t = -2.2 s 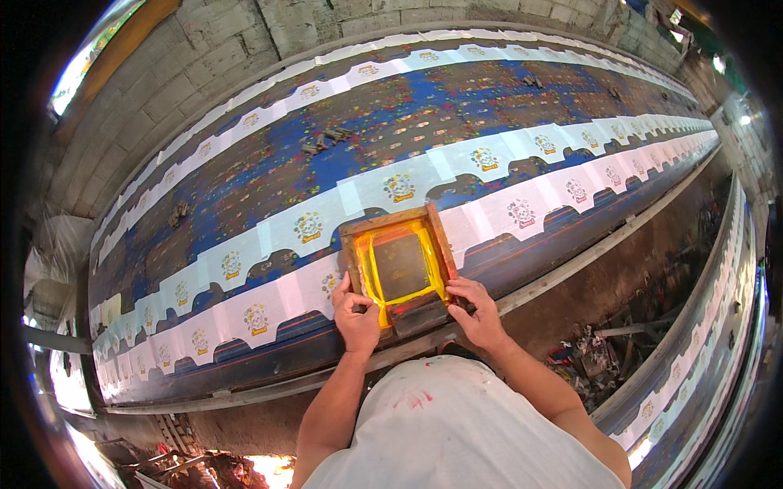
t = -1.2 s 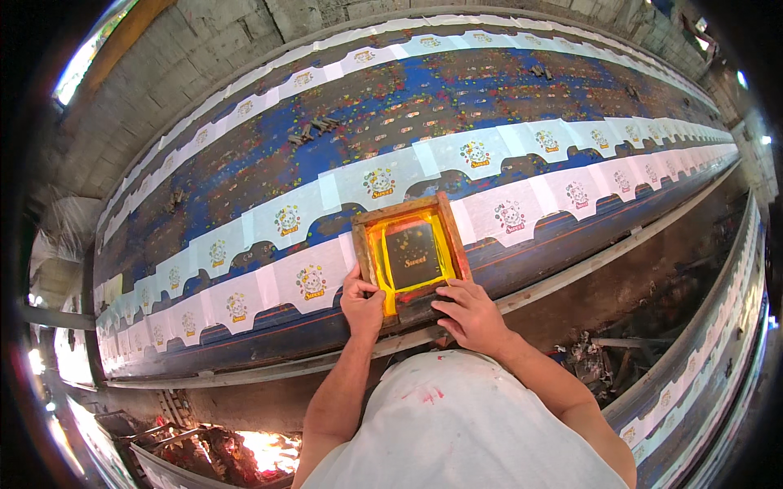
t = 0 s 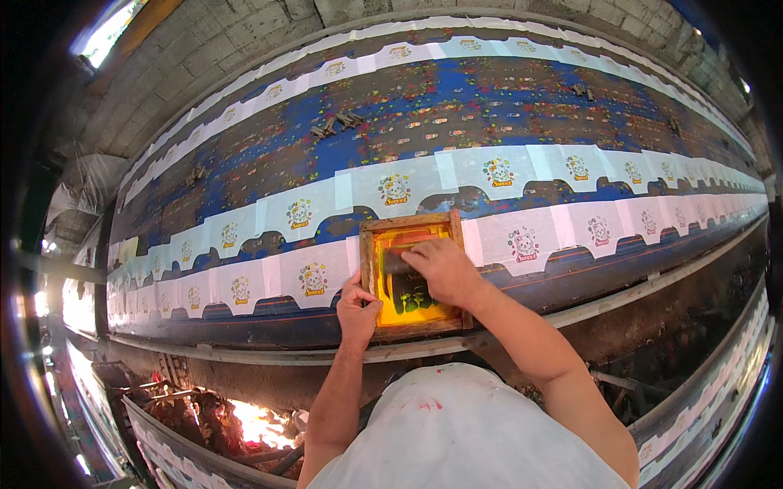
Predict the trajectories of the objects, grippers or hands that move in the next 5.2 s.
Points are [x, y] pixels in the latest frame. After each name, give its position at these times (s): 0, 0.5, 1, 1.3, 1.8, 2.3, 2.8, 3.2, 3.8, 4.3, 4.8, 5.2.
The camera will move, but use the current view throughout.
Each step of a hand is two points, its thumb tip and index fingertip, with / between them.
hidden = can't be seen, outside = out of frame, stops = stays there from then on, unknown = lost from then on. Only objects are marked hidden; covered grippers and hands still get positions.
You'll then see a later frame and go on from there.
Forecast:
wooden screen-printing frame with yellow ink: [415, 275] [411, 274] [417, 275] [418, 272] [425, 268] [511, 256] [518, 252] [522, 253] [518, 254] [509, 258] stops
small wooden squeegee: [407, 259] [413, 303] [411, 274] [416, 313] [433, 320] [523, 301] [530, 298] [529, 301] [531, 298] [518, 233] [525, 275] [521, 230]
left hand: [378, 301]/[372, 300] [377, 302]/[369, 300] [382, 299]/[379, 299] [383, 299]/[380, 300] [384, 296]/[379, 300] [470, 284]/[469, 284] [476, 285]/[472, 282] [484, 280]/[480, 281] [484, 280]/[481, 280] [474, 283]/[472, 282] stops
right hand: [424, 272]/[408, 255] [433, 307]/[415, 296] [436, 283]/[409, 267] [438, 321]/[416, 307] [470, 323]/[472, 301] [552, 308]/[554, 289] [561, 304]/[562, 287] [546, 311]/[543, 295] [549, 299]/[535, 289] [536, 240]/[521, 227] [537, 286]/[524, 273] [537, 236]/[518, 225]

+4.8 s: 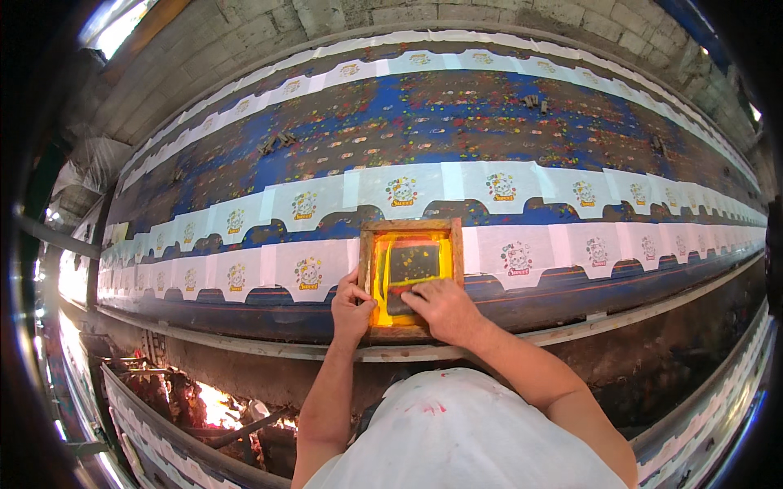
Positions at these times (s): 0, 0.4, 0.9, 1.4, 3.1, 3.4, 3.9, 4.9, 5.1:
wooden screen-printing frame with yellow ink: [411, 279] [415, 277] [416, 278] [418, 275] [511, 273] [512, 269] [503, 271] [508, 271] [509, 269]
small wooden squeegee: [411, 298] [414, 252] [409, 312] [419, 326] [520, 315] [519, 254] [522, 276] [521, 273] [522, 301]
left hand: [374, 300]/[368, 299] [377, 298]/[373, 299] [379, 299]/[377, 300] [376, 299]/[372, 299] [478, 290]/[475, 288] [472, 282]/[473, 278] [461, 285]/[463, 280] [466, 282]/[468, 277] [469, 281]/[468, 271]
right hand: [423, 311]/[408, 296] [432, 259]/[410, 246] [428, 321]/[407, 304] [455, 332]/[458, 313] [535, 321]/[526, 306] [535, 268]/[525, 255] [527, 286]/[515, 272] [534, 281]/[515, 267] [536, 309]/[518, 296]

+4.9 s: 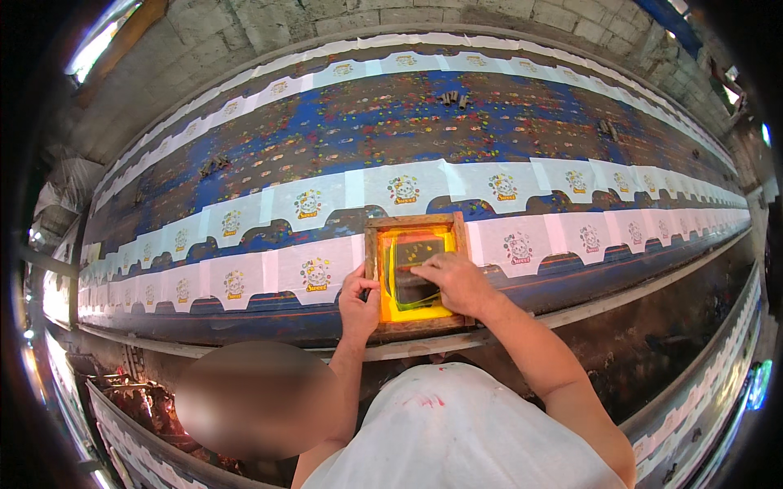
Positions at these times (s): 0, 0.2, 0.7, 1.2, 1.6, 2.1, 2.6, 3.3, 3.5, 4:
wooden screen-printing frame with yellow ink: [418, 274] [419, 272] [419, 271] [495, 258] [514, 258] [507, 257] [508, 259] [501, 261] [502, 261] [509, 261]
small wooden squeegee: [417, 276] [420, 305] [425, 318] [506, 305] [527, 300] [527, 302] [526, 291] [521, 262] [528, 294] [519, 230]
left hand: [375, 287]/[376, 282] [377, 286]/[375, 276] [380, 292]/[378, 278] [453, 283]/[454, 274] [472, 281]/[474, 271] [473, 280]/[474, 271] [474, 280]/[476, 273] [468, 288]/[468, 283] [468, 287]/[469, 282] [477, 281]/[478, 279]
right hand: [440, 283]/[416, 270] [443, 312]/[420, 300] [456, 322]/[456, 303] [531, 311]/[533, 292] [553, 308]/[554, 291] [546, 312]/[548, 299] [541, 293]/[529, 282] [529, 274]/[518, 261] [535, 302]/[523, 291] [532, 238]/[515, 224]

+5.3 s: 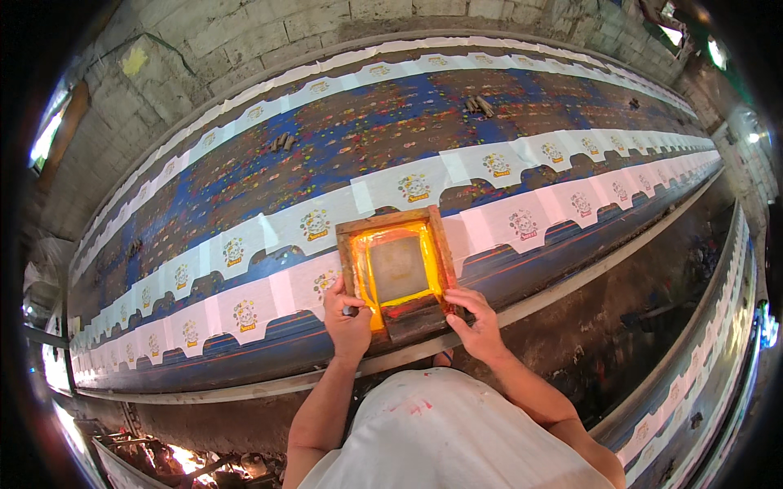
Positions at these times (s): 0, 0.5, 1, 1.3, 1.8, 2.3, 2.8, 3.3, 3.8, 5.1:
wooden screen-printing frame with yellow ink: [398, 273] [432, 263] [436, 263] [433, 264] [427, 265] [427, 270] [434, 267] [436, 265] [434, 262] [520, 232]
small wooden squeegee: [412, 320] [449, 306] [451, 307] [452, 309] [450, 303] [427, 242] [438, 280] [436, 273] [447, 307] [535, 271]
left hand: [363, 306]/[360, 304] [394, 299]/[389, 294] [400, 294]/[395, 289] [403, 293]/[398, 290] [395, 298]/[390, 295] [397, 301]/[393, 299] [402, 297]/[402, 298] [406, 296]/[401, 283] [403, 296]/[401, 281] [483, 269]/[482, 259]
right hand: [449, 318]/[447, 298] [486, 311]/[483, 292] [496, 308]/[494, 291] [480, 324]/[475, 306] [465, 306]/[446, 296] [444, 248]/[426, 239] [460, 275]/[439, 268] [458, 278]/[436, 266] [467, 320]/[458, 303] [562, 274]/[564, 258]

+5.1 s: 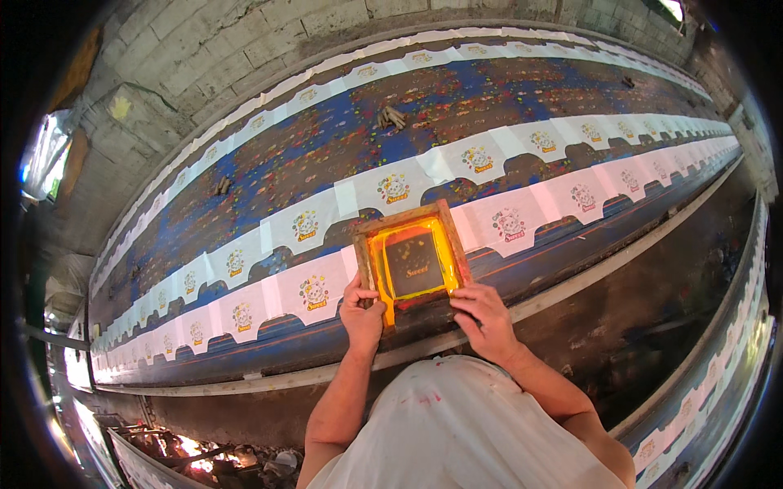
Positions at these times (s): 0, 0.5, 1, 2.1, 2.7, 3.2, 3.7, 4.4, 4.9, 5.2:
wooden screen-printing frame with yellow ink: [412, 267] [417, 267] [415, 269] [416, 271] [417, 268] [422, 259] [501, 233] stops
small wooden squeegee: [423, 313] [416, 311] [414, 278] [405, 238] [420, 312] [441, 309] [523, 274] stops
left hand: [381, 303]/[375, 294] [388, 301]/[382, 298] [383, 305]/[378, 303] [384, 302]/[380, 303] [386, 300]/[384, 301] [388, 296]/[384, 296] [465, 270]/[465, 266] [471, 270]/[468, 265] [480, 265]/[477, 264] [478, 266]/[474, 266]
right hand: [458, 318]/[455, 302] [443, 317]/[425, 304] [439, 276]/[421, 268] [427, 243]/[401, 233] [442, 325]/[419, 310] [480, 306]/[476, 286] [550, 281]/[550, 261] [548, 289]/[546, 270] [543, 274]/[529, 260] [545, 269]/[529, 261]

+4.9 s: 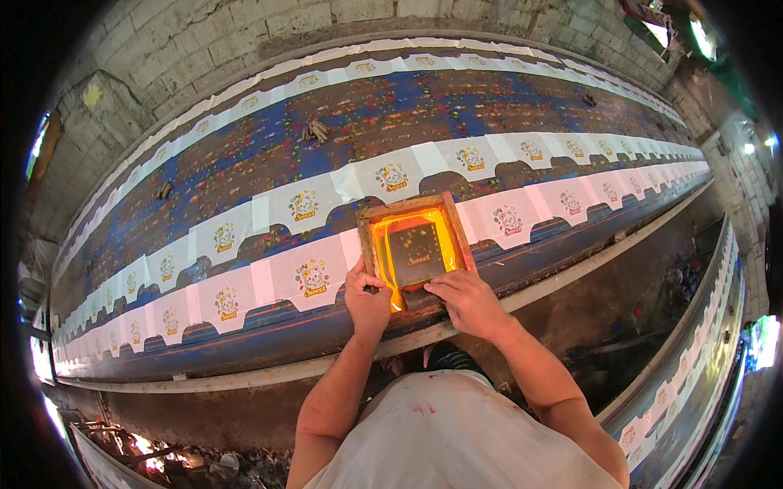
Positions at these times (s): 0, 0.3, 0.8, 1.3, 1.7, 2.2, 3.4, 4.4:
wooden screen-printing frame with yellow ink: [417, 257] [415, 257] [409, 262] [407, 259] [414, 261] [414, 258] [505, 229] [499, 234]
small wooden squeegee: [425, 297] [427, 296] [406, 226] [422, 294] [409, 226] [423, 294] [517, 268] [524, 267]
left hand: [386, 287]/[380, 286] [384, 287]/[379, 287] [375, 294]/[371, 293] [376, 295]/[371, 294] [379, 292]/[377, 292] [381, 291]/[381, 290] [468, 261]/[468, 256] [472, 263]/[471, 260]
right hand: [447, 302]/[430, 287] [450, 296]/[432, 287] [424, 230]/[403, 218] [441, 299]/[420, 292] [428, 232]/[404, 221] [448, 301]/[422, 288] [550, 268]/[550, 251] [539, 276]/[531, 261]

